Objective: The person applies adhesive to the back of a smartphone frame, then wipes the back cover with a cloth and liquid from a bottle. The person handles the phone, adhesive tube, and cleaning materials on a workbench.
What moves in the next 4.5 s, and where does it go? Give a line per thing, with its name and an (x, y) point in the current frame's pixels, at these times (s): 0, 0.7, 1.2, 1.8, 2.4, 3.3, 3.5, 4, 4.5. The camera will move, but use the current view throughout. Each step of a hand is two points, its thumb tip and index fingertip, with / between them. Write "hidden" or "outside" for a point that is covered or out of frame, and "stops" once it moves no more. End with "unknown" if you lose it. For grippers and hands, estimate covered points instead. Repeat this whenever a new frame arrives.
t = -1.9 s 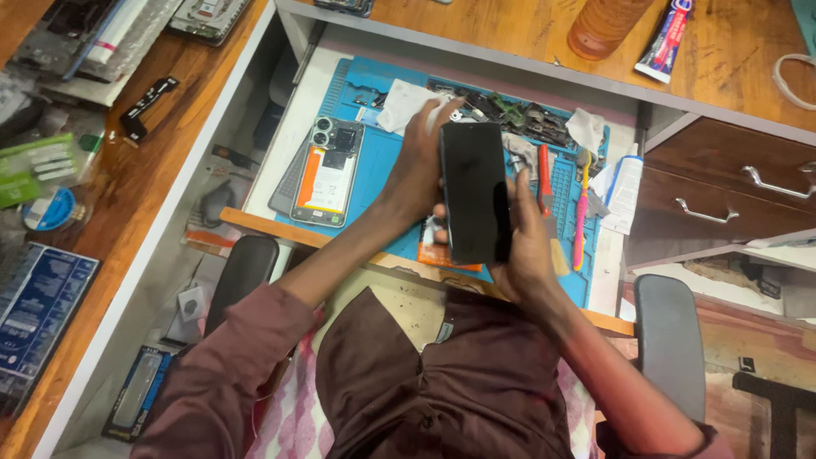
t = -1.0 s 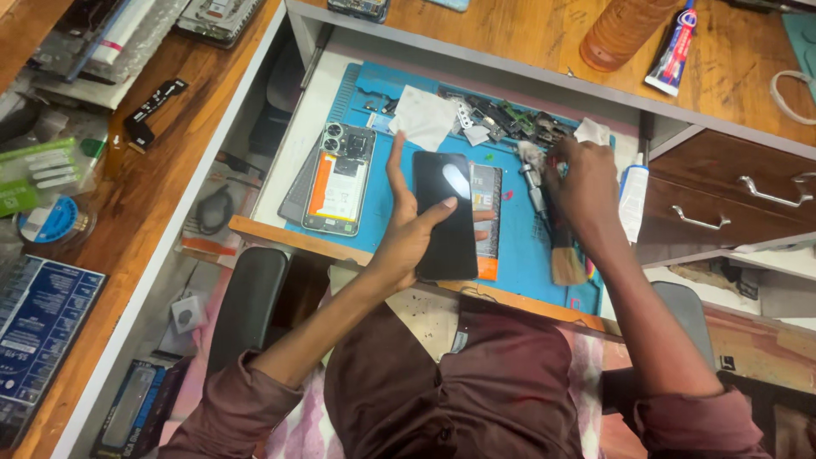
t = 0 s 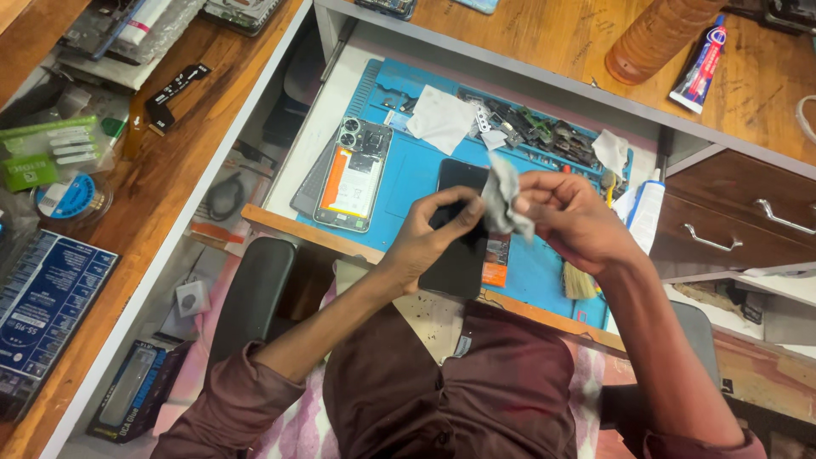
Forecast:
black smartphone: (456, 229) (447, 223) (447, 218) (435, 205) (434, 203) (432, 200) (435, 195) (427, 196) (441, 210)
small grey cleaning cloth: (505, 198) (488, 194) (472, 191) (492, 188) (483, 190) (490, 185) (491, 195) (506, 202) (485, 202)
left hand: (479, 207)/(484, 213) (473, 206)/(476, 212) (469, 205)/(479, 200) (458, 188)/(470, 180) (459, 190)/(468, 193) (477, 211)/(459, 158) (489, 226)/(483, 169) (474, 203)/(469, 199) (475, 208)/(482, 210)
right hand: (517, 205)/(502, 194) (510, 205)/(510, 186) (501, 232)/(506, 192) (514, 203)/(512, 176) (496, 213)/(494, 172) (491, 210)/(499, 163) (499, 207)/(497, 181) (515, 193)/(515, 177) (503, 215)/(492, 206)

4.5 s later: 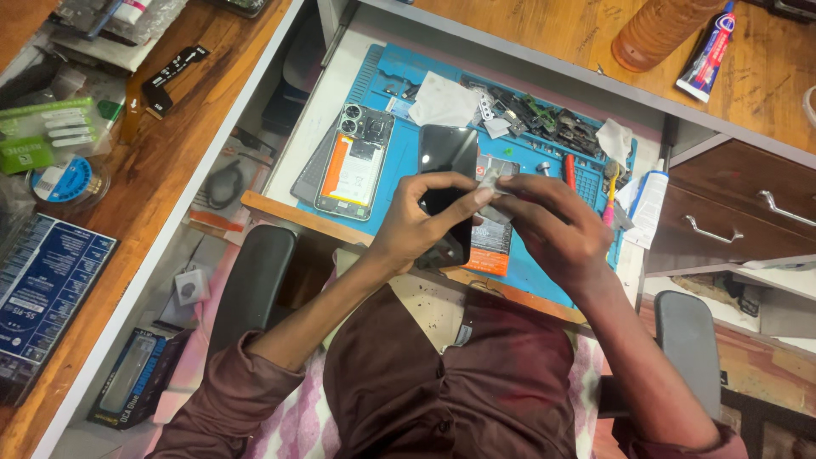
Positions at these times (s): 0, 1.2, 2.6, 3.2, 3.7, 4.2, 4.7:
black smartphone: (445, 196) (428, 194) (435, 199) stops
small grey cleaning cloth: (491, 189) (467, 178) (474, 183) (476, 184) (475, 186) stops
orange plastic bottle: (662, 28) (662, 33) (598, 119) (602, 114) (604, 114) (600, 115) (593, 124)
left hand: (480, 195)/(487, 198) (454, 171)/(448, 184) (460, 179)/(457, 189) (460, 179)/(457, 189) (460, 181)/(459, 188) (459, 180)/(452, 192) (458, 181)/(459, 187)
right hand: (509, 203)/(498, 193) (601, 71)/(659, 3) (558, 120)/(566, 117) (569, 117)/(575, 114) (571, 114)/(577, 118) (556, 112)/(576, 119) (560, 117)/(571, 127)

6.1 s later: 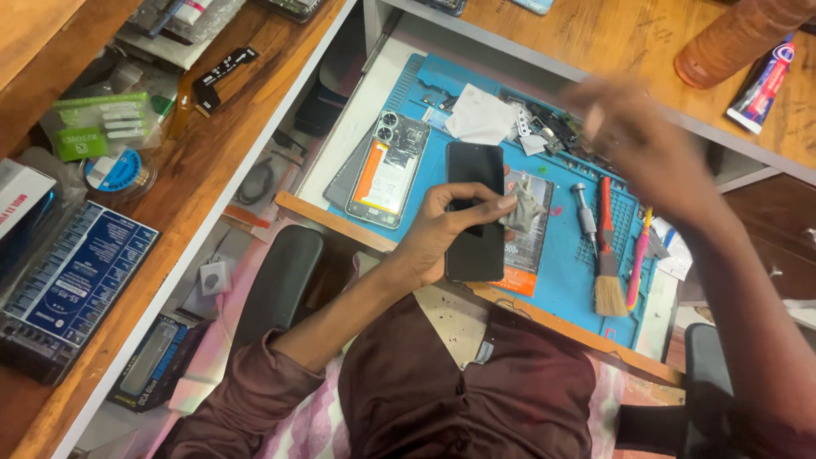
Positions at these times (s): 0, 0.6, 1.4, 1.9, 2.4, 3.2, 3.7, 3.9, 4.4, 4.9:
black smartphone: (474, 212) (475, 203) (468, 207) (462, 205) (488, 236) (492, 229) (509, 257) (509, 261) (500, 250) (496, 240)
small grey cleaning cloth: (523, 209) (535, 234) (491, 237) (489, 261) (509, 233) (515, 227) (556, 202) (544, 222) (533, 238) (524, 240)
left hand: (503, 203)/(505, 209) (487, 178)/(458, 123) (479, 185)/(461, 150) (472, 179)/(451, 150) (498, 206)/(480, 175) (512, 214)/(497, 180) (535, 248)/(516, 201) (537, 250)/(517, 207) (528, 245)/(513, 198) (523, 241)/(504, 182)
right hand: (600, 144)/(605, 124) (551, 239)/(558, 221) (508, 246)/(515, 236) (499, 271)/(503, 254) (523, 244)/(525, 230) (526, 232)/(538, 212) (572, 208)/(582, 200) (556, 233)/(561, 223) (543, 249)/(546, 239) (538, 250)/(536, 243)

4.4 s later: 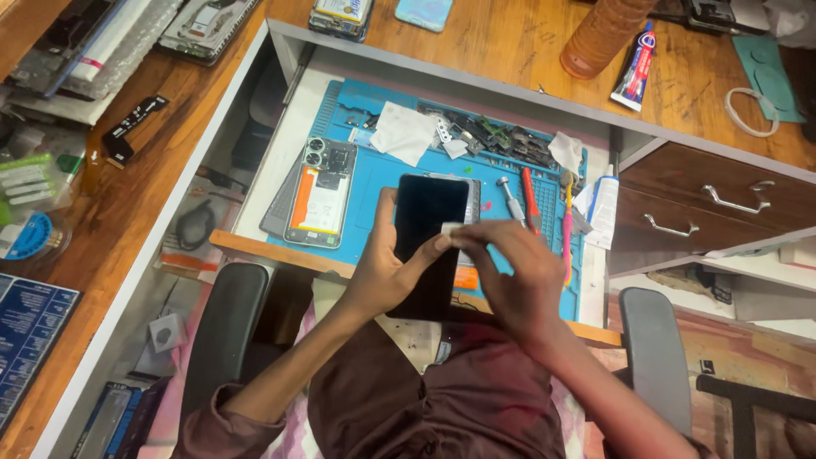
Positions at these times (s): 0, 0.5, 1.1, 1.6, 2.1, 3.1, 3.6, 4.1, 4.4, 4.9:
black smartphone: (426, 247) (421, 239) (429, 252) (437, 269) (452, 284) (435, 260) (444, 274) (444, 280) (432, 265) (434, 267)
small grey cleaning cloth: (451, 231) (445, 234) (465, 197) (462, 220) (448, 226) (477, 207) (460, 216) (452, 225) (502, 198) (471, 202)
left hand: (449, 238)/(430, 197) (444, 235)/(419, 183) (455, 249)/(434, 197) (465, 276)/(452, 223) (483, 289)/(472, 217) (463, 256)/(471, 223) (469, 273)/(479, 242) (472, 283)/(484, 252) (456, 251)/(462, 184) (400, 207)/(468, 192)
right hand: (463, 239)/(461, 229) (461, 241)/(455, 234) (482, 204)/(483, 195) (487, 216)/(475, 215) (480, 217)/(462, 214) (496, 218)/(493, 201) (481, 231)/(483, 213) (467, 233)/(469, 215) (521, 209)/(519, 194) (481, 212)/(484, 197)

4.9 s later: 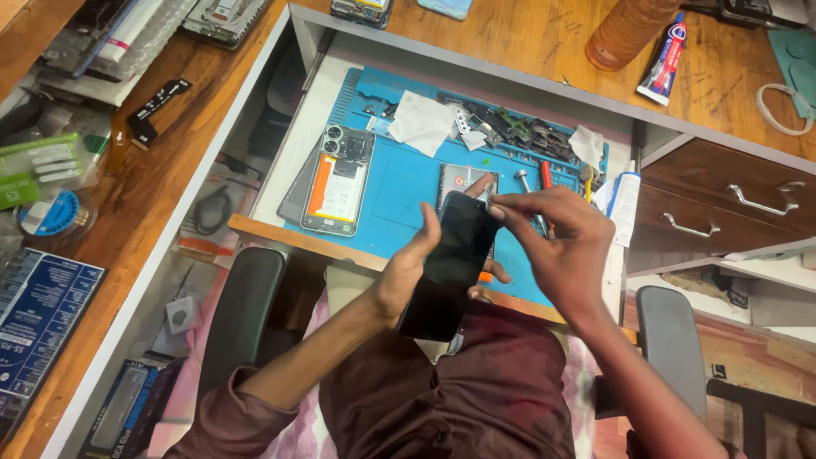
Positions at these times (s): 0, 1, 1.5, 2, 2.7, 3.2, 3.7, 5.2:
black smartphone: (450, 265) (426, 257) (431, 260) (419, 250) (397, 234) (384, 224) (396, 235) (436, 286)
small grey cleaning cloth: (488, 200) (434, 224) (451, 174) (410, 212) (386, 264) (378, 280) (385, 262) (436, 197)
left hand: (418, 204)/(486, 190) (394, 205)/(458, 168) (403, 206)/(450, 173) (394, 200)/(429, 175) (364, 184)/(393, 163) (357, 179)/(381, 145) (370, 185)/(391, 147) (456, 266)/(478, 215)
right hand: (499, 210)/(502, 195) (443, 229)/(457, 217) (446, 201)/(460, 174) (413, 236)/(418, 223) (389, 282)/(396, 270) (384, 300)/(389, 287) (391, 281)/(392, 265) (462, 212)/(456, 197)

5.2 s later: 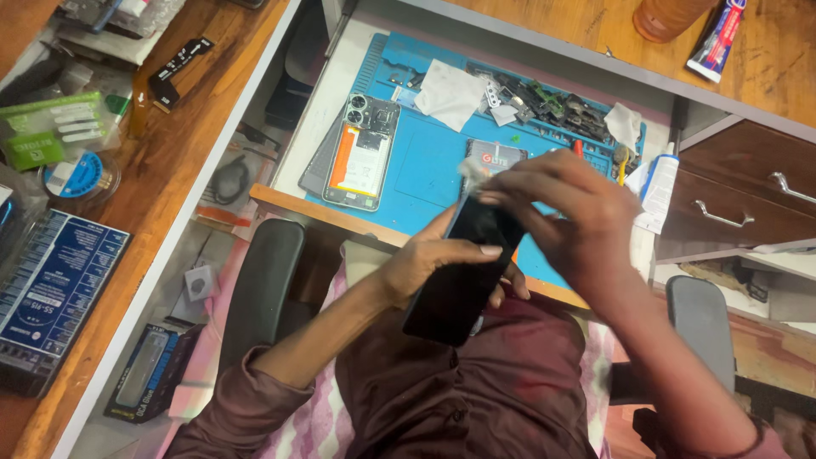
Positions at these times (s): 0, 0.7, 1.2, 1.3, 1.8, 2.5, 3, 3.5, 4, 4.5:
black smartphone: (464, 268) (461, 270) (466, 271) (472, 272) (436, 219) (445, 235) (436, 233) (429, 229) (422, 228) (422, 225)
small grey cleaning cloth: (474, 175) (541, 200) (485, 199) (482, 183) (407, 267) (420, 208) (423, 246) (431, 253) (453, 290) (456, 263)
left hand: (489, 248)/(512, 196) (475, 256)/(518, 168) (467, 207)/(506, 182) (443, 186)/(505, 181) (393, 153)/(448, 130) (401, 165)/(442, 134) (391, 168)/(424, 129) (393, 170)/(417, 133) (352, 170)/(399, 150) (362, 171)/(417, 163)
right hand: (500, 192)/(496, 176) (570, 208)/(576, 197) (500, 206)/(506, 181) (491, 205)/(480, 187) (425, 296)/(410, 274) (426, 233)/(430, 214) (428, 267)/(430, 249) (431, 273)/(438, 257) (480, 309)/(462, 292) (483, 276)/(482, 261)

